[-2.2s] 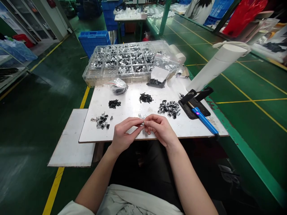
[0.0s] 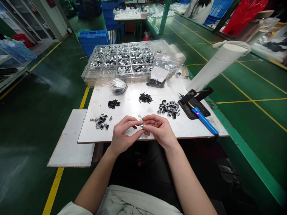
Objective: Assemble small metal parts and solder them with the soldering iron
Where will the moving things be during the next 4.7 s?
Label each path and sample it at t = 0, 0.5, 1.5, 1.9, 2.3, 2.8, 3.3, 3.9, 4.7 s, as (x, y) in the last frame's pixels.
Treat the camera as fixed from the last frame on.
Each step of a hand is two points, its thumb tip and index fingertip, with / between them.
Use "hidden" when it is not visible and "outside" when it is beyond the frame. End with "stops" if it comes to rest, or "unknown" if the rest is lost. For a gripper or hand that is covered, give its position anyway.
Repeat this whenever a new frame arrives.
blue soldering iron: (197, 113) (197, 113) (197, 113) (197, 113) (197, 113) (197, 113) (197, 113) (198, 113) (190, 135)
small chrome and black assembly: (142, 126) (143, 127) (141, 124) (141, 125) (141, 123) (140, 122) stops
left hand: (144, 130)/(144, 125) (143, 128)/(146, 124) (142, 127)/(143, 121) (140, 129)/(143, 122) (139, 127)/(140, 121) (140, 123)/(138, 119) (141, 126)/(142, 119) (142, 127)/(140, 119) (141, 126)/(139, 118)
right hand: (143, 127)/(143, 120) (144, 127)/(144, 121) (142, 125)/(141, 122) (142, 124)/(142, 122) (142, 122)/(140, 123) (142, 124)/(141, 122) (142, 123)/(139, 120) (195, 115)/(200, 114) (190, 145)/(187, 130)

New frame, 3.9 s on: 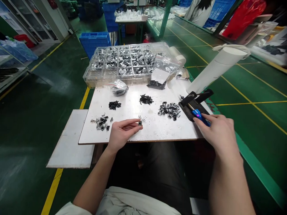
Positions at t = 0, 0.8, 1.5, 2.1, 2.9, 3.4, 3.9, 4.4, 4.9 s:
blue soldering iron: (198, 115) (192, 137) (176, 134) (174, 133) (175, 134) (180, 133) (176, 135) (175, 135) (173, 138)
right hand: (196, 117)/(201, 116) (191, 147)/(188, 132) (176, 139)/(177, 126) (174, 139)/(176, 128) (176, 140)/(177, 127) (181, 139)/(182, 125) (176, 141)/(179, 128) (175, 141)/(178, 129) (175, 143)/(178, 134)

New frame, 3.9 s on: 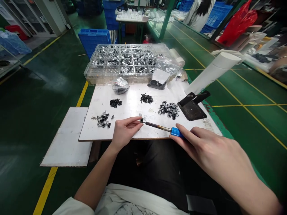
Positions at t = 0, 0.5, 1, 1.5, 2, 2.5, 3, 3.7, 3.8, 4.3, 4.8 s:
blue soldering iron: (177, 132) (176, 132) (174, 135) (206, 131) (202, 114) (200, 113) stops
small black pin: hidden hidden hidden hidden hidden hidden hidden hidden (113, 106) (121, 102) (146, 118)
left hand: (144, 125)/(143, 117) (144, 125)/(143, 117) (143, 125)/(142, 117) (143, 125)/(141, 117) (140, 122)/(140, 118) (141, 124)/(141, 120) (142, 127)/(144, 124) (142, 128)/(145, 124) (142, 128)/(145, 124) (143, 124)/(143, 123) (141, 118)/(141, 117)
right hand: (177, 137)/(180, 126) (176, 137)/(179, 126) (177, 140)/(178, 131) (203, 135)/(207, 127) (203, 118)/(206, 115) (138, 103)/(136, 104) (117, 107)/(115, 112) (118, 107)/(120, 110) (119, 106)/(121, 110) (125, 101)/(126, 102) (145, 121)/(146, 118)

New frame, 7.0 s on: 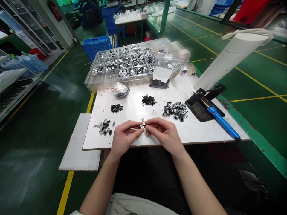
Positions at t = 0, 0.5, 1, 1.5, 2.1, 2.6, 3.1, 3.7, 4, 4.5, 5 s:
right hand: (145, 127)/(145, 124) (144, 128)/(145, 125) (143, 128)/(143, 126) (144, 128)/(143, 127) (143, 128)/(143, 128) (144, 128)/(144, 128) (146, 127)/(146, 128) (144, 134)/(139, 125) (147, 130)/(141, 125) (148, 131)/(143, 128) (148, 131)/(143, 128)

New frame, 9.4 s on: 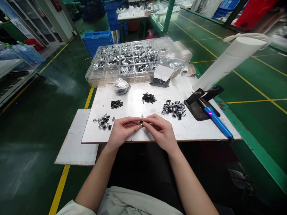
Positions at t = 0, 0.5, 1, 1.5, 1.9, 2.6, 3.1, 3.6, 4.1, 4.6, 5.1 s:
small chrome and black assembly: (141, 122) (141, 122) (141, 126) (168, 173) (173, 189) (174, 199) (176, 194) (174, 188) (170, 184) (168, 179) (164, 169)
left hand: (144, 127)/(142, 119) (144, 126)/(143, 119) (141, 128)/(142, 119) (155, 175)/(172, 167) (164, 190)/(173, 189) (168, 204)/(169, 197) (171, 196)/(177, 196) (171, 192)/(177, 193) (169, 189)/(169, 185) (166, 187)/(164, 179) (160, 180)/(164, 175)
right hand: (144, 123)/(140, 121) (144, 123)/(140, 121) (147, 129)/(141, 125) (169, 166)/(169, 168) (173, 177)/(174, 186) (177, 194)/(175, 200) (172, 188)/(178, 194) (170, 181)/(178, 185) (163, 176)/(174, 180) (171, 177)/(172, 175) (169, 172)/(162, 172)

